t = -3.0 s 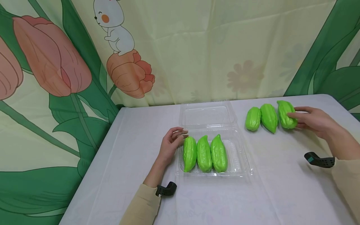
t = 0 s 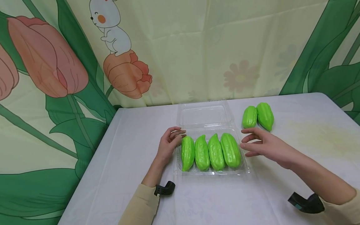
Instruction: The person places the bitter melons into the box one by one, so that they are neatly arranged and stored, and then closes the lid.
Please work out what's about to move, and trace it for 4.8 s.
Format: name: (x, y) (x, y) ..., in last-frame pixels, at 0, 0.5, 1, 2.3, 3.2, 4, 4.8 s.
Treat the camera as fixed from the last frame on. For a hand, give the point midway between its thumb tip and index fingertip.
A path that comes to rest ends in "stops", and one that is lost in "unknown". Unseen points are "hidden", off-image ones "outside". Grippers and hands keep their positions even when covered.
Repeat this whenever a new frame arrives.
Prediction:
right hand: (244, 138) (242, 134) (229, 134) (232, 131) (244, 110) (266, 98) (273, 103)

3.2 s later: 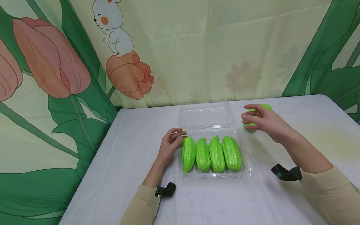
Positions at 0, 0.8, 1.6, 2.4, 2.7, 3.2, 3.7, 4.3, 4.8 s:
green bitter melon: (267, 109) (267, 109) (267, 109) (267, 115) (267, 117) (263, 112) (244, 114) (226, 126) (209, 138)
right hand: (246, 112) (268, 100) (276, 105) unknown

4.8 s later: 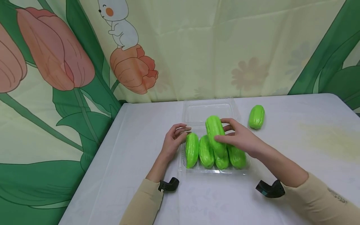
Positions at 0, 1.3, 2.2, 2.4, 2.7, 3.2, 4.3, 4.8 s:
green bitter melon: (216, 136) (200, 146) (198, 144) stops
right hand: (220, 129) (204, 134) (206, 137) (209, 135) (212, 131) (221, 123) (255, 101) (265, 100)

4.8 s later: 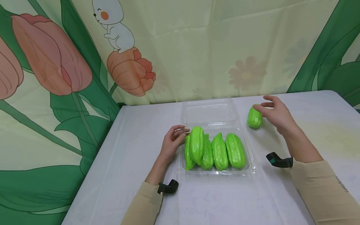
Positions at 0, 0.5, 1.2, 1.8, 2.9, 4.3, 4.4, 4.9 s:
green bitter melon: (255, 117) (255, 117) (255, 116) (255, 116) (248, 107) (221, 128) (219, 129) (213, 138)
right hand: (263, 100) (263, 107) (262, 111) (262, 110) (255, 101) (225, 122) (223, 124) (216, 133)

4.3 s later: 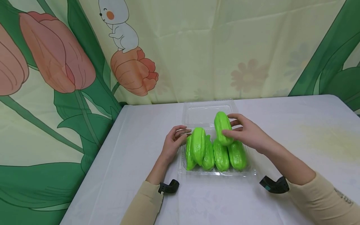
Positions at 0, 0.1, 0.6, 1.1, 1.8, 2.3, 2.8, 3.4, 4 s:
green bitter melon: (223, 129) (222, 130) (215, 139) (214, 144) stops
left hand: (188, 132) (188, 132) (188, 131) (189, 131) (188, 131) (189, 132) (188, 131) (184, 127) (181, 122)
right hand: (227, 124) (225, 125) (218, 135) (217, 140) (219, 139) (224, 128) (229, 116) (236, 108) (245, 109)

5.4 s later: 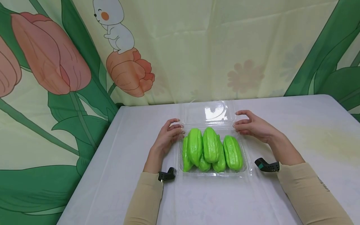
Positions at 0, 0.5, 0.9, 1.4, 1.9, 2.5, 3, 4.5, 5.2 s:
green bitter melon: (233, 153) (233, 153) (233, 153) (233, 153) (233, 153) (234, 150) (234, 141) (234, 137) (234, 137)
green bitter melon: (195, 146) (195, 146) (195, 146) (195, 146) (195, 146) (196, 144) (198, 135) stops
green bitter melon: (210, 145) (210, 145) (210, 145) (210, 145) (210, 145) (212, 144) (213, 135) stops
clear plastic clamshell box: (212, 141) (211, 135) (212, 140) (213, 149) (213, 150) (214, 147) (216, 138) (216, 135) (215, 135)
left hand: (183, 125) (182, 124) (182, 126) (180, 132) (180, 133) (182, 128) (182, 132) (187, 158) (186, 157)
right hand: (238, 121) (240, 121) (240, 125) (243, 127) (241, 131) (242, 127) (242, 119) (241, 112) (249, 133)

